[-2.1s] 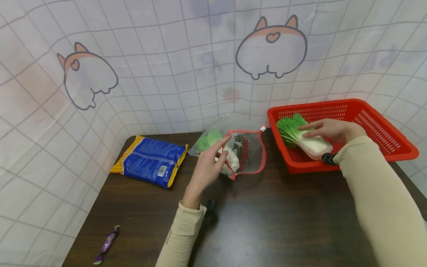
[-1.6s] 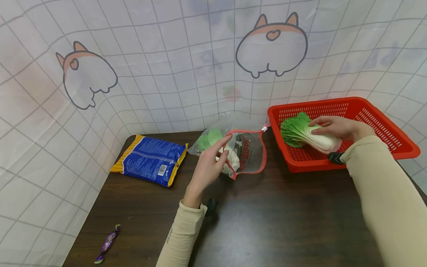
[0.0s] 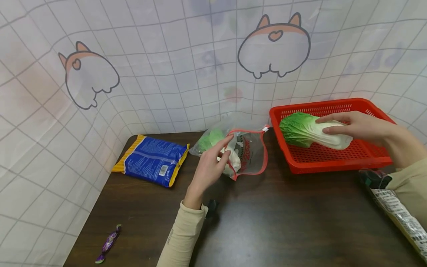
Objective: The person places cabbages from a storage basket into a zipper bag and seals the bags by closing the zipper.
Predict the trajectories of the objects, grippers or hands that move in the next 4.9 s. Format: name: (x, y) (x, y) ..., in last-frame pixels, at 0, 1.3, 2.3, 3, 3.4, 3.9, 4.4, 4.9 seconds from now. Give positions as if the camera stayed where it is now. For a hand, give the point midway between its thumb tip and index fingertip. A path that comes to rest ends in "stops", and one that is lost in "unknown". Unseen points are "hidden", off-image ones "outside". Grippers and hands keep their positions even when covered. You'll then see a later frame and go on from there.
napa cabbage: (315, 131) (274, 159) (258, 159) (253, 149) (249, 151) (248, 147) (248, 141) (240, 146)
clear Toy Story zipper bag with red seal: (232, 147) (225, 142) (226, 140) (227, 140) (226, 140) (226, 140) (226, 138) (224, 140)
left hand: (231, 143) (227, 142) (221, 140) (224, 143) (219, 141) (223, 142) (225, 143) (227, 144)
right hand: (316, 128) (295, 168) (271, 169) (258, 154) (255, 153) (254, 147) (248, 152) (243, 151)

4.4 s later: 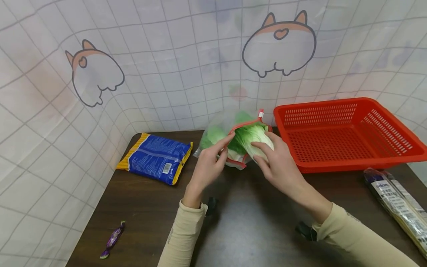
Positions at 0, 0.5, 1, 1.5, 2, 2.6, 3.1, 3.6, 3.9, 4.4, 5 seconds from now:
napa cabbage: (252, 139) (245, 145) (243, 147) (241, 145) (236, 145) (234, 139) (231, 139) (226, 135) (228, 139) (229, 141) (233, 146)
clear Toy Story zipper bag with red seal: (231, 136) (228, 139) (227, 139) (226, 140) (224, 141) (223, 141) (222, 140) (221, 142) (224, 144) (225, 145) (227, 148)
napa cabbage: (216, 144) (216, 144) (216, 144) (216, 144) (216, 144) hidden hidden hidden (215, 155) (218, 155) (218, 162)
left hand: (230, 142) (232, 143) (233, 144) (230, 142) (226, 141) (226, 141) (225, 140) (212, 132) (211, 132) (214, 132) (218, 136)
right hand: (252, 151) (247, 150) (246, 148) (245, 146) (239, 149) (239, 148) (233, 147) (232, 147) (246, 125) stops

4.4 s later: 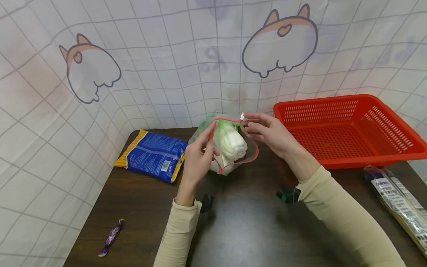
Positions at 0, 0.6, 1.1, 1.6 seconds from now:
clear Toy Story zipper bag with red seal: (225, 144) (227, 146) (234, 142) hidden
napa cabbage: (221, 159) (220, 165) (230, 164) hidden
right hand: (244, 121) (244, 123) (251, 105) unknown

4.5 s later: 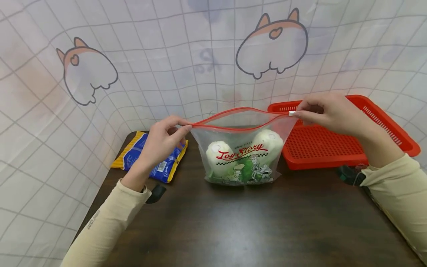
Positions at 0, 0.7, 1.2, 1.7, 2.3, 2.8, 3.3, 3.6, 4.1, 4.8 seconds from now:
napa cabbage: (262, 151) (261, 151) (258, 152) (258, 154) (262, 158) (262, 156) (260, 157) (261, 157) (261, 160) (261, 163)
clear Toy Story zipper bag with red seal: (242, 151) (242, 150) (238, 150) (239, 151) (238, 151) (238, 153) (238, 155) (238, 156) stops
napa cabbage: (223, 160) (222, 158) (218, 155) (217, 155) (216, 150) (217, 153) (218, 156) stops
left hand: (192, 128) (192, 121) (186, 119) (195, 109) (273, 129) (276, 125) (275, 125) (277, 129) (278, 134) (276, 138)
right hand: (292, 119) (294, 121) (291, 125) (286, 126) (287, 127) (288, 129) (286, 130) (284, 131) (284, 135) (283, 139)

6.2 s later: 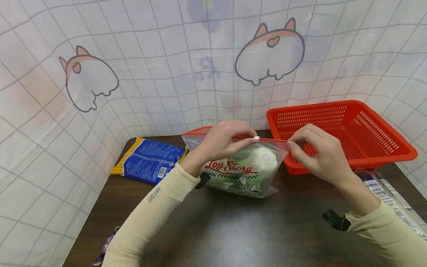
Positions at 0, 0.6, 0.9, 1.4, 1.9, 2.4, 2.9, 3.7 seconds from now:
clear Toy Story zipper bag with red seal: (238, 163) (237, 163) (237, 163) (236, 165) (239, 161) (241, 160) (246, 158) hidden
napa cabbage: (219, 169) (218, 168) (218, 169) (218, 170) (220, 167) (219, 164) (225, 162) hidden
left hand: (254, 141) (251, 139) (253, 140) (253, 142) (250, 137) (234, 134) (213, 131) unknown
right hand: (286, 144) (286, 142) (282, 144) (280, 150) (284, 142) (288, 138) (297, 135) unknown

